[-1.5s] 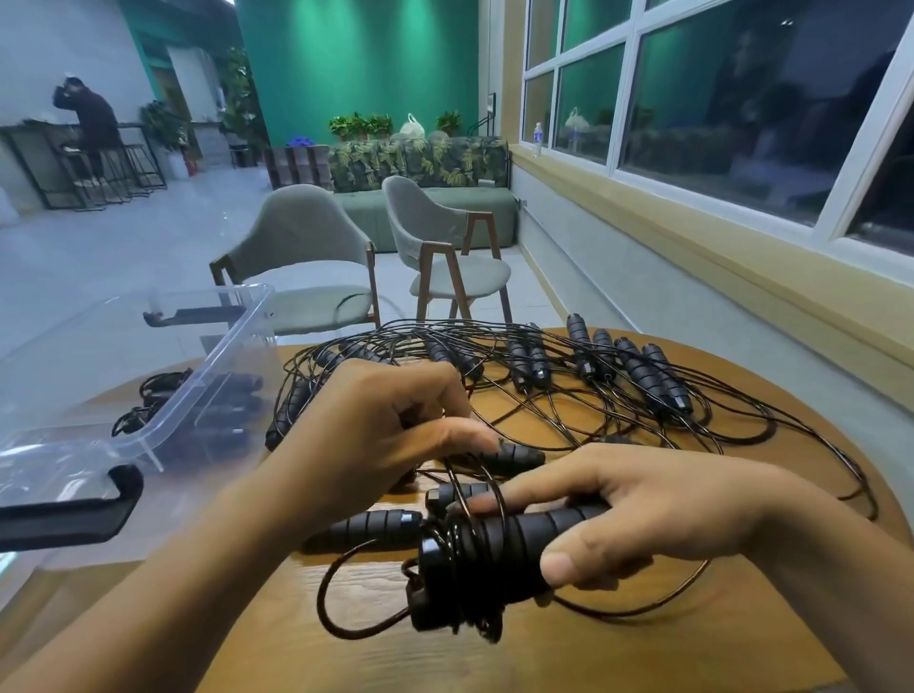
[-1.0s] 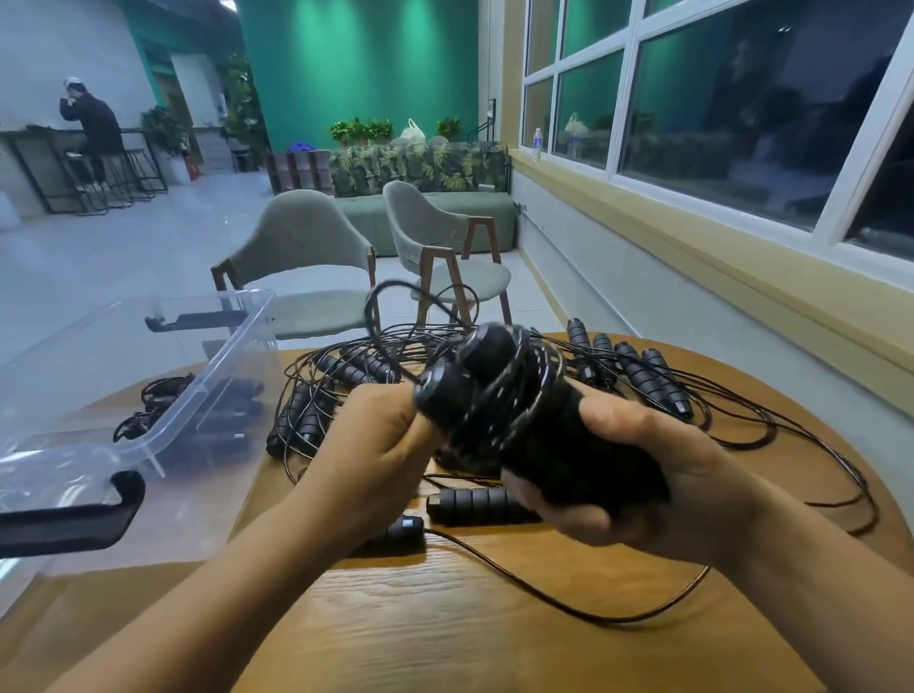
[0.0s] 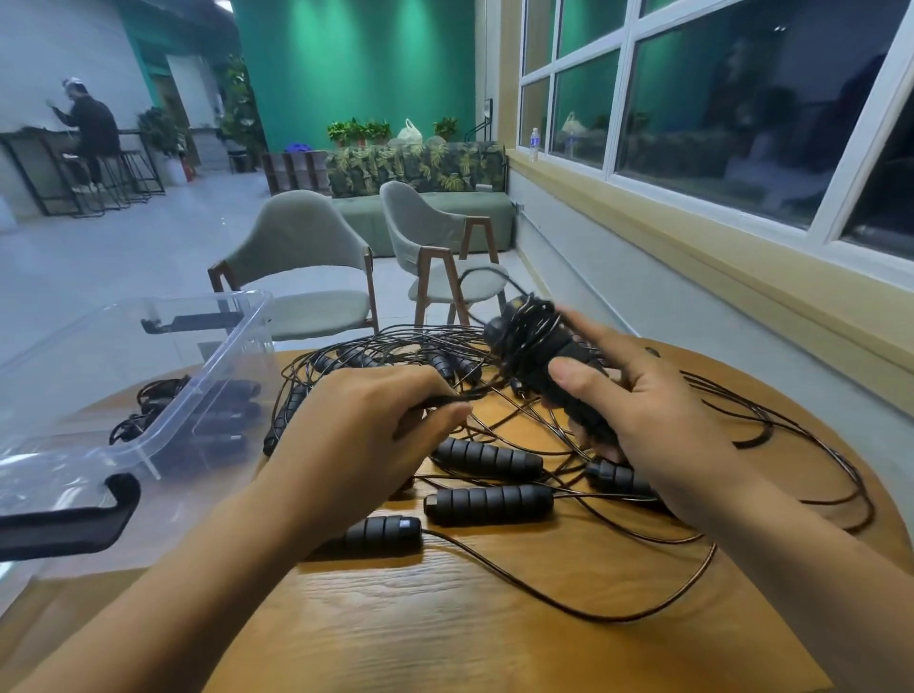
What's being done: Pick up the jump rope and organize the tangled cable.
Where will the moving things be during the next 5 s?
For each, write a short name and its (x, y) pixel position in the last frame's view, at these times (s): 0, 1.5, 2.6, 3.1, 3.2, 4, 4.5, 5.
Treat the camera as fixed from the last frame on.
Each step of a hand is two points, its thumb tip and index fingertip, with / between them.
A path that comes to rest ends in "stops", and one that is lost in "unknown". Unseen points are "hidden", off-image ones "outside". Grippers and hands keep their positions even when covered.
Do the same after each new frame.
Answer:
black jump rope with foam handles: (557, 364) (576, 351) (512, 388) (483, 392) (481, 394) (486, 436) (477, 404) (357, 387)
left hand: (466, 408)/(461, 404) (486, 433)/(498, 409) (482, 441)/(448, 375) (438, 357)/(466, 374) (430, 356)/(461, 374) (475, 428)/(474, 394) (449, 451)/(455, 386) (269, 294)/(342, 342)
right hand: (563, 361)/(560, 296) (609, 332)/(548, 326) (511, 426)/(517, 340) unknown

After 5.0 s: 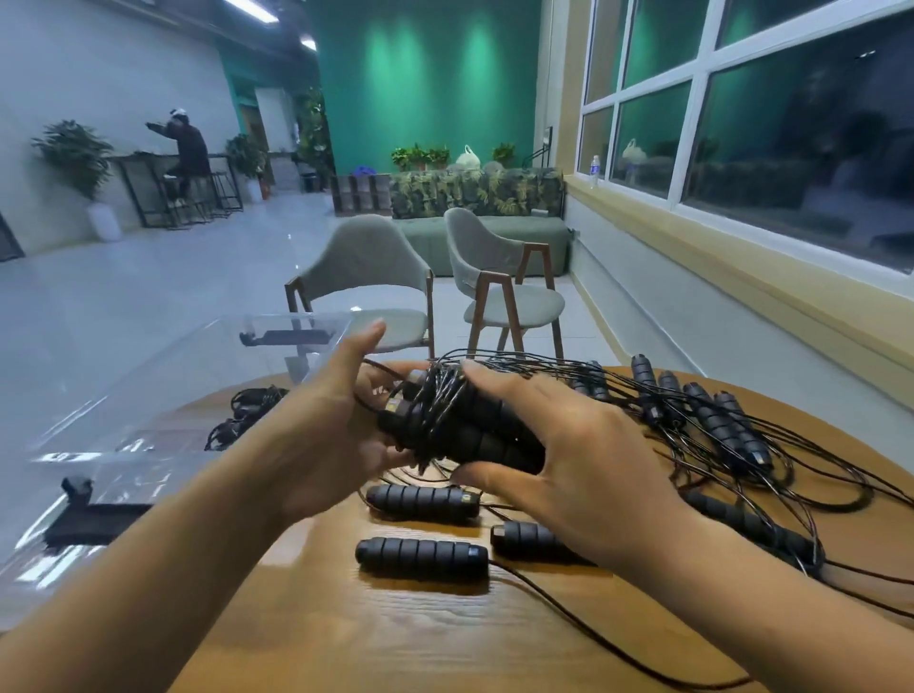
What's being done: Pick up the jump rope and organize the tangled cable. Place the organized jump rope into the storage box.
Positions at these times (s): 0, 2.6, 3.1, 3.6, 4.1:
black jump rope with foam handles: (464, 421) (263, 458) (250, 462) stops
black jump rope with foam handles: (423, 533) (423, 533) (423, 533) (423, 533) (446, 544)
left hand: (384, 328)/(438, 373) (213, 485)/(254, 417) (311, 374)/(302, 363) (436, 484)/(437, 436) (464, 602)/(464, 531)
right hand: (465, 471)/(472, 361) (266, 415)/(272, 420) (317, 350)/(316, 351) (502, 462)/(497, 458) (569, 529)/(558, 517)

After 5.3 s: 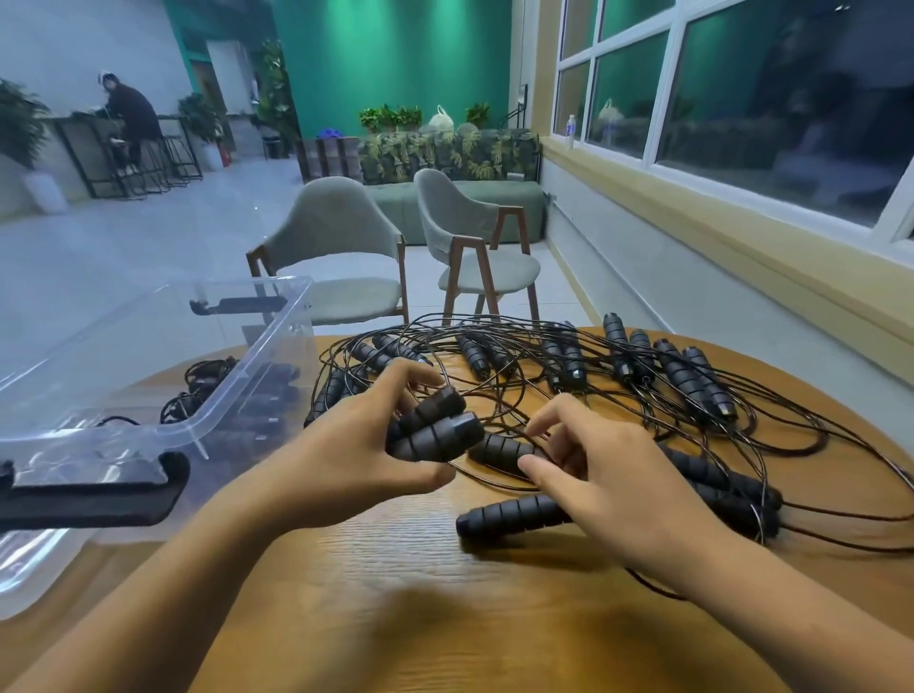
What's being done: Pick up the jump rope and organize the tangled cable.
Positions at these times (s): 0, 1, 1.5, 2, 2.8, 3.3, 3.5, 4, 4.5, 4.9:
black jump rope with foam handles: (426, 432) (430, 436) (427, 435) (499, 439) (669, 345) (894, 223) outside outside outside outside
black jump rope with foam handles: (517, 516) (517, 516) (517, 516) (517, 516) (517, 516) (517, 516) (517, 516) (668, 483) (642, 432) (605, 423)
left hand: (453, 471)/(448, 382) (487, 405)/(484, 384) (492, 405)/(476, 359) (576, 488)/(572, 347) (780, 261)/(667, 279) (744, 274)/(701, 219) (851, 295)/(827, 278) (731, 440)/(695, 421) (688, 357)/(677, 346) (680, 391)/(646, 399)
right hand: (523, 463)/(528, 440) (534, 489)/(519, 438) (462, 597)/(455, 567) (638, 365)/(550, 367) (702, 392)/(653, 347) outside/(820, 257) outside/(873, 185) outside outside/(904, 152) outside/(905, 150)

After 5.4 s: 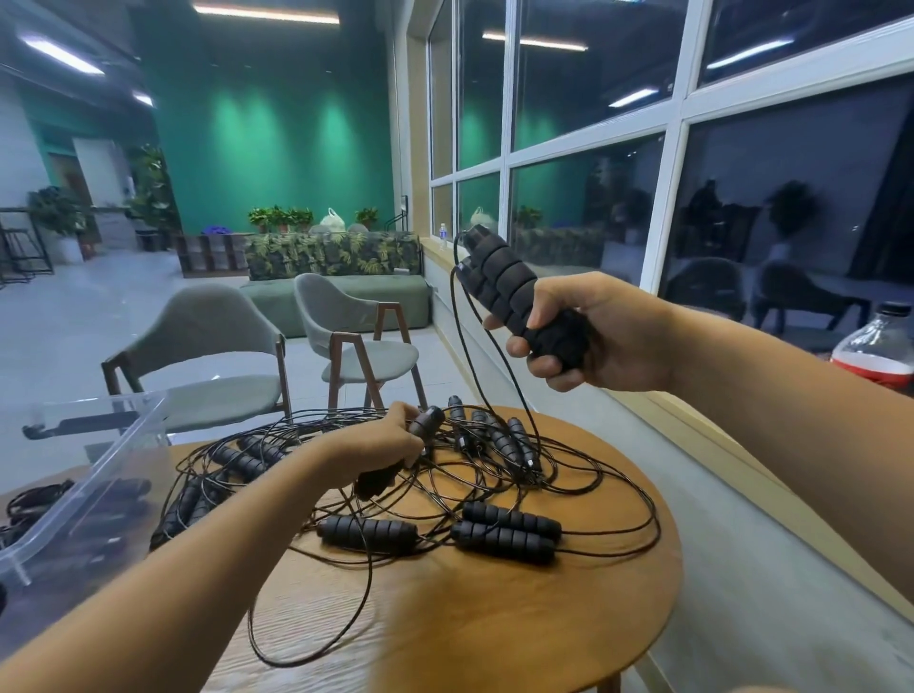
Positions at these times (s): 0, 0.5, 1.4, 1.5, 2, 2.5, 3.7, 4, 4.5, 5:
black jump rope with foam handles: (521, 297) (516, 313) (543, 293) (542, 291) (541, 285) (557, 277) (547, 275) (555, 276) (554, 288) (561, 272)
black jump rope with foam handles: (398, 453) (433, 406) (477, 378) (488, 373) (475, 366) (433, 372) (441, 389) (447, 355) (458, 362) (425, 385)
left hand: (418, 458)/(423, 424) (430, 426)/(423, 394) (466, 351)/(470, 335) (489, 357)/(478, 330) (497, 363)/(483, 341) (461, 353)/(443, 353) (491, 409)/(474, 414) (487, 392)/(453, 378) (475, 382)/(458, 376) (463, 401)/(449, 391)
right hand: (525, 326)/(488, 326) (529, 343)/(478, 347) (547, 316)/(514, 325) (546, 313)/(514, 321) (551, 304)/(506, 315) (562, 298)/(525, 308) (554, 294)/(515, 307) (559, 295)/(522, 308) (557, 303)/(525, 319) (562, 290)/(523, 302)

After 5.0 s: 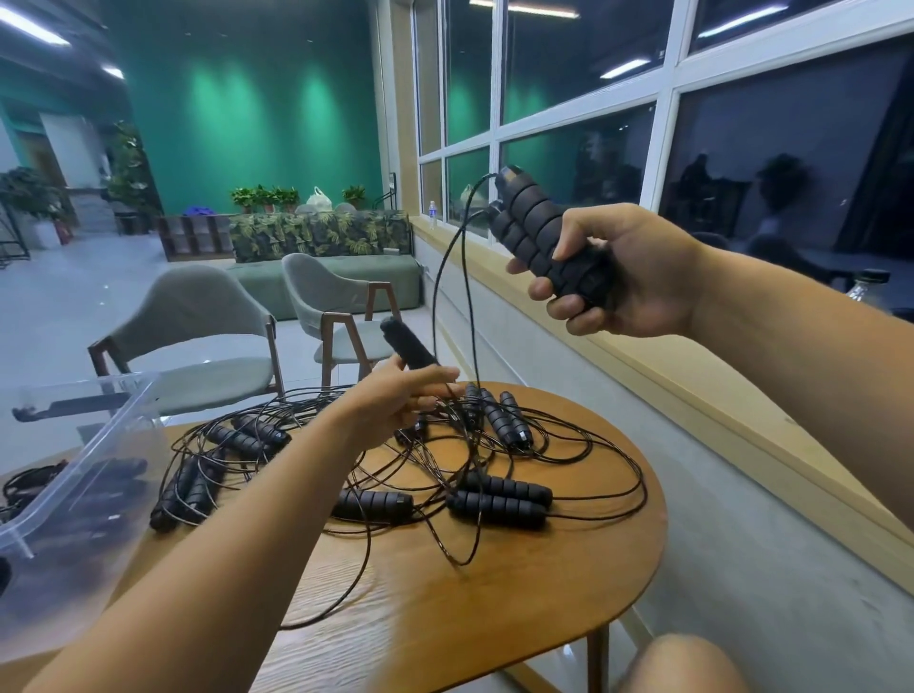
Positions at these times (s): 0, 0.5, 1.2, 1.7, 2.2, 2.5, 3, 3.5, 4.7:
black jump rope with foam handles: (550, 240) (561, 225) (513, 218) (421, 225) (356, 264) (372, 297) (360, 384) (317, 437) (328, 517)
black jump rope with foam handles: (417, 357) (368, 328) (389, 532) (348, 576) (327, 630) stops
left hand: (455, 373)/(442, 365) (379, 329)/(384, 328) (382, 557)/(414, 526) (338, 562)/(348, 524) (358, 405)/(311, 356) (320, 389)/(340, 387) (211, 370)/(247, 358) (319, 460)/(326, 480) (310, 465)/(307, 481)
right hand: (551, 258)/(512, 272) (558, 244)/(526, 257) (509, 235)/(487, 248) (422, 246)/(405, 258) (360, 291)/(331, 296) (361, 329)/(334, 315) (352, 411)/(343, 378) (306, 470)/(306, 426) (359, 541)/(317, 505)

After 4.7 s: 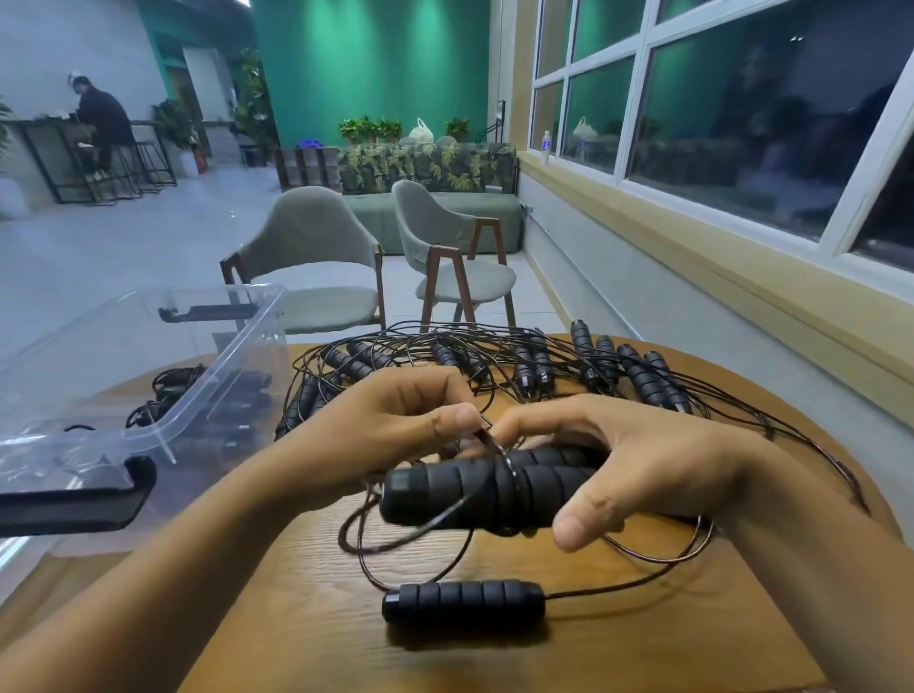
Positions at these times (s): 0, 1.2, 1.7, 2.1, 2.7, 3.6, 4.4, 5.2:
black jump rope with foam handles: (497, 490) (540, 390) (514, 460) (509, 410) (566, 300) (528, 445) (535, 357) (557, 327)
left hand: (471, 417)/(462, 436) (458, 390)/(468, 380) (453, 383)/(461, 388) unknown
right hand: (559, 543)/(483, 473) (528, 425)/(513, 354) (554, 478)/(485, 458) (571, 453)/(478, 422) (578, 325)/(568, 271) (538, 461)/(504, 403) (589, 386)/(506, 366) (546, 355)/(560, 286)

